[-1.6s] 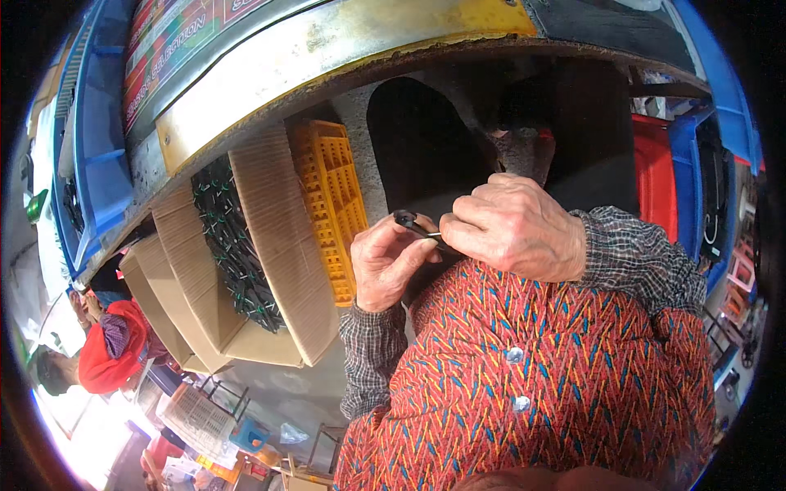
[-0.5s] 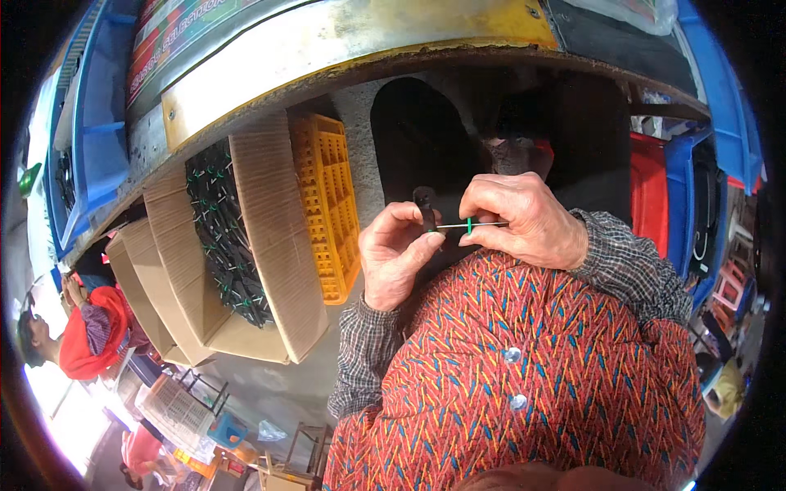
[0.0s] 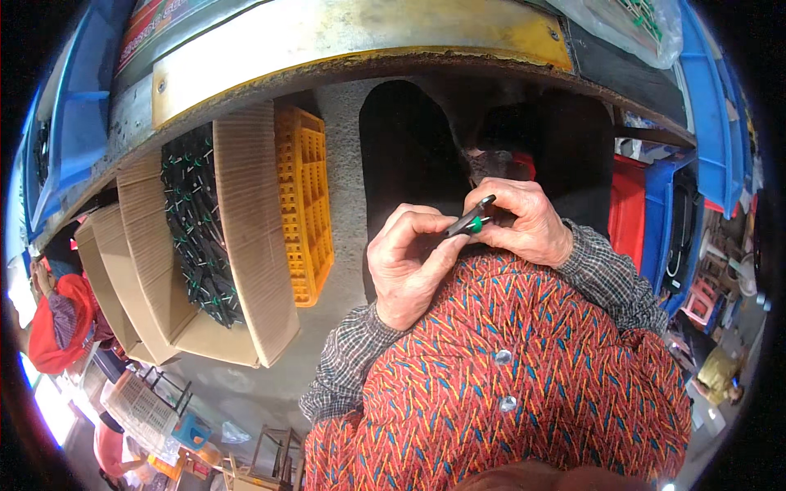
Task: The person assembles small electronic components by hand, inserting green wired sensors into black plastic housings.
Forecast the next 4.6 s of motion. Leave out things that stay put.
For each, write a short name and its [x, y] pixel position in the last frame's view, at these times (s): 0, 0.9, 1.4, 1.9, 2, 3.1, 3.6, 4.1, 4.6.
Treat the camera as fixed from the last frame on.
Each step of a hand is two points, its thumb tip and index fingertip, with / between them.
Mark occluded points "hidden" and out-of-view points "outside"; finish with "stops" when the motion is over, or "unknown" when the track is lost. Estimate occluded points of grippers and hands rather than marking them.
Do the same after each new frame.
metal pin with green wheel: [475, 225] [481, 212] [480, 212] [478, 211] [477, 211] [482, 207] [482, 207] [479, 215] [497, 218]
left hand: [460, 243]/[449, 229] [470, 233]/[458, 216] [468, 232]/[455, 217] [466, 229]/[454, 217] [466, 228]/[453, 218] [468, 226]/[456, 214] [467, 226]/[453, 216] [474, 227]/[468, 194] [492, 230]/[488, 209]
right hand: [471, 238]/[471, 212] [483, 223]/[479, 207] [485, 226]/[476, 209] [485, 224]/[471, 210] [485, 224]/[470, 209] [493, 211]/[489, 207] [493, 212]/[488, 207] [492, 219]/[489, 212] [511, 224]/[506, 216]

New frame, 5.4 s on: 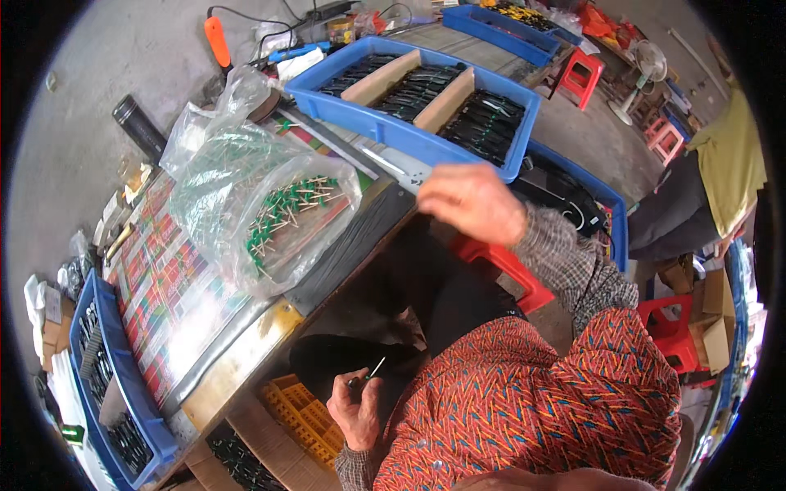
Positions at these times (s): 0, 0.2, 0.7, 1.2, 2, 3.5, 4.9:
black plastic lever piece: [356, 385] [362, 380] hidden hidden hidden [349, 406] [345, 367]
metal pin with green wheel: [372, 372] [380, 364] [388, 356] [389, 340] [380, 342] [366, 393] [363, 362]
black plastic lever piece: hidden hidden hidden hidden [465, 96] [374, 305] [382, 327]
left hand: [374, 380]/[365, 376] [375, 374]/[369, 371] [382, 365]/[377, 367] [380, 352]/[377, 356] [373, 353]/[371, 353] [365, 397]/[354, 388] [365, 367]/[362, 360]
right hand: [429, 209]/[429, 199] [486, 127]/[485, 124] [487, 124]/[485, 119] [482, 127]/[478, 120] [484, 111]/[486, 110] [378, 321]/[367, 316] [380, 343]/[370, 336]

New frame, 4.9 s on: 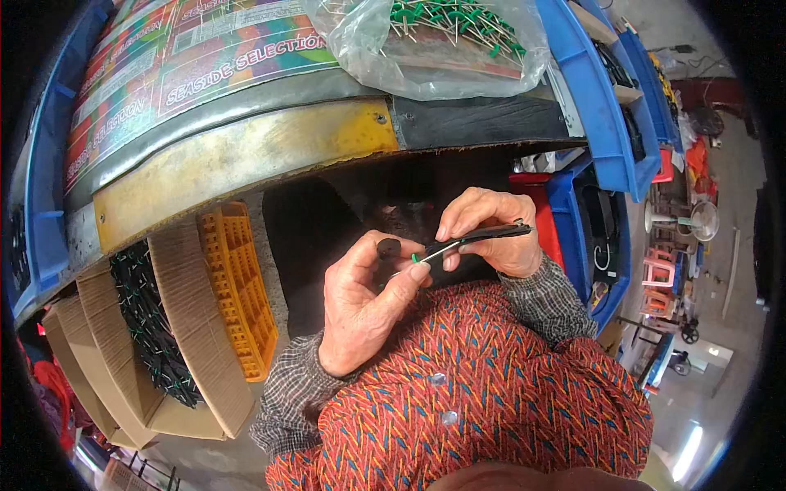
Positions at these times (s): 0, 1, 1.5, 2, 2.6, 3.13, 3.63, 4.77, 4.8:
black plastic lever piece: [388, 250] [389, 254] [382, 257] [398, 272] hidden hidden [364, 258] [346, 244] [346, 244]
metal pin with green wheel: [420, 258] [418, 261] [409, 262] [411, 266] [422, 264] [422, 264] [390, 253] [375, 234] [375, 235]
black plastic lever piece: [484, 234] [477, 246] [463, 245] [445, 240] [419, 238] [442, 263] [410, 231] [377, 191] [376, 190]
left hand: [421, 267]/[418, 255] [421, 273]/[416, 261] [417, 269]/[409, 253] [411, 276]/[406, 258] [402, 292]/[412, 276] [403, 285]/[410, 271] [390, 262]/[382, 246] [369, 242]/[349, 191] [370, 243]/[350, 191]
right hand: [466, 251]/[458, 233] [462, 254]/[454, 235] [457, 243]/[448, 232] [446, 246]/[442, 237] [436, 257]/[429, 256] [433, 248]/[420, 241] [423, 245]/[412, 240] [381, 298]/[405, 178] [382, 298]/[406, 177]

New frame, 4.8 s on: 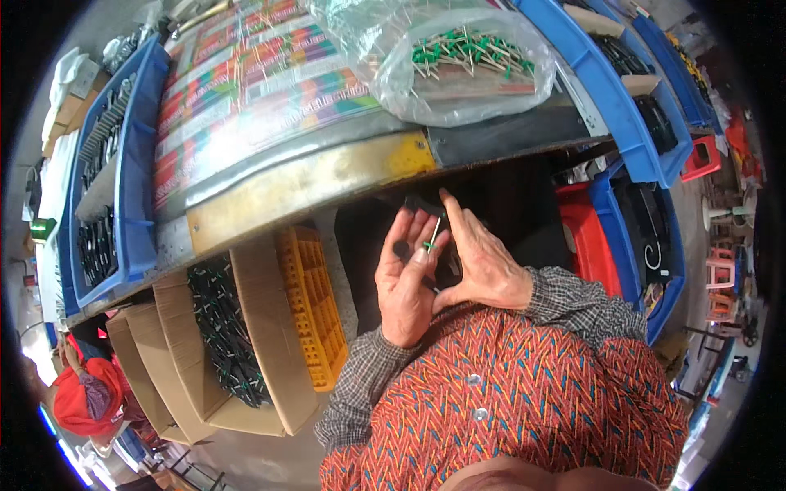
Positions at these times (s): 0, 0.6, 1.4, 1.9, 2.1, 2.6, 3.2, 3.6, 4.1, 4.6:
black plastic lever piece: [404, 252] [423, 289] [413, 298] [415, 297] [412, 297] [410, 295] [400, 281] [410, 276] [407, 281] [410, 282]
metal pin with green wheel: [429, 244] [432, 257] [424, 269] [420, 269] stops
black plastic lever piece: [426, 206] [425, 221] [413, 235] [410, 239] [408, 237] [404, 250] [405, 260] [415, 256] [408, 260] [408, 259]
left hand: [424, 250]/[405, 209] [422, 263]/[401, 201] [374, 251]/[393, 220] [365, 251]/[391, 224] [362, 250]/[390, 224] [351, 259]/[387, 241] [335, 269]/[391, 252] [402, 265]/[391, 252] stops
right hand: [438, 300]/[450, 193] [447, 289]/[446, 212] [440, 296]/[435, 227] [437, 297]/[430, 229] [437, 297]/[429, 225] [429, 297]/[421, 245] [428, 291]/[424, 260] [429, 275]/[427, 264] [427, 270]/[431, 282] [428, 270]/[433, 285]

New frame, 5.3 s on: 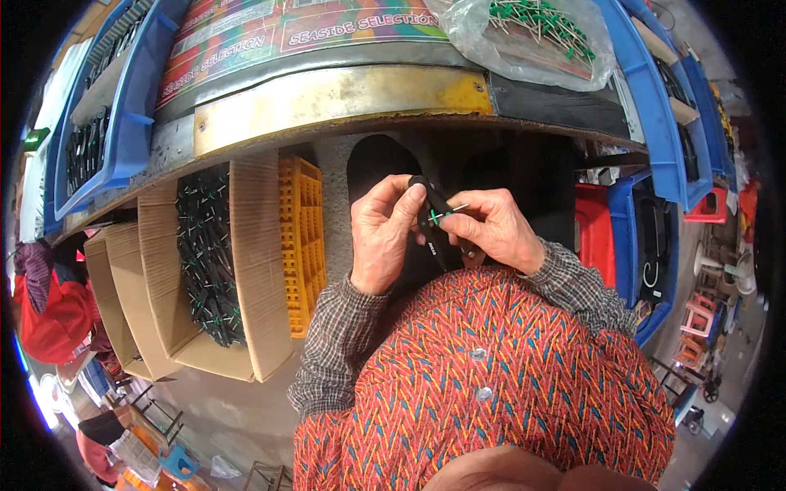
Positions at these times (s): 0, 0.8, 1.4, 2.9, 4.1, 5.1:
metal pin with green wheel: [436, 216] [439, 221] [439, 221] [444, 221] [452, 216] [457, 219]
right hand: [443, 219]/[442, 228] [438, 229]/[442, 230] [434, 226]/[439, 230] [437, 236]/[440, 225] [437, 235]/[452, 236] [439, 217]/[446, 225]

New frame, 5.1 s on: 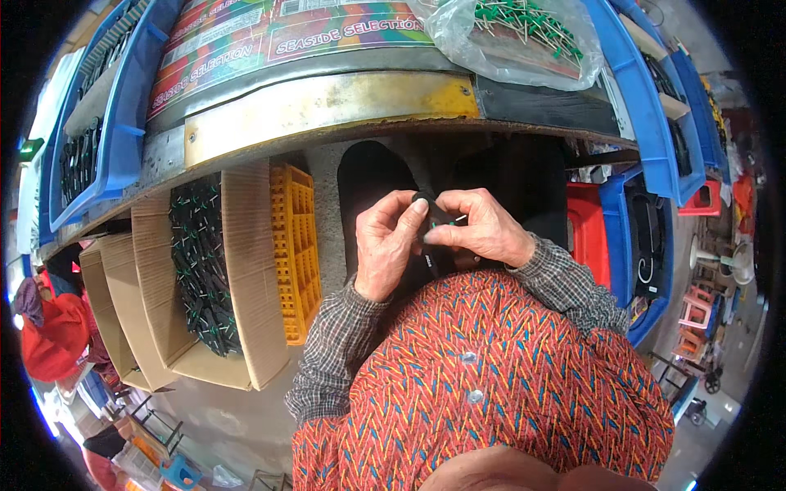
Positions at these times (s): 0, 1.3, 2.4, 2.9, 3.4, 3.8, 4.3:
black plastic lever piece: [426, 248] [426, 249] [434, 208] [445, 205] [440, 204] [444, 205] [456, 207]
metal pin with green wheel: [447, 223] hidden [450, 215] [453, 220] [457, 216] [458, 216] [469, 212]
black plastic lever piece: [436, 214] [443, 211] [460, 204] [475, 203] [473, 207] [480, 198] [492, 194]
left hand: [422, 204]/[426, 203] [428, 208]/[433, 209] [432, 224]/[428, 214] [440, 227]/[434, 213] [437, 228]/[429, 217] [438, 229]/[433, 218] [448, 230]/[441, 219]
right hand: [430, 221]/[436, 229] [433, 241]/[443, 234] [442, 224]/[446, 217] [453, 232]/[452, 221] [450, 227]/[453, 219] [455, 226]/[454, 221] [467, 218]/[461, 212]

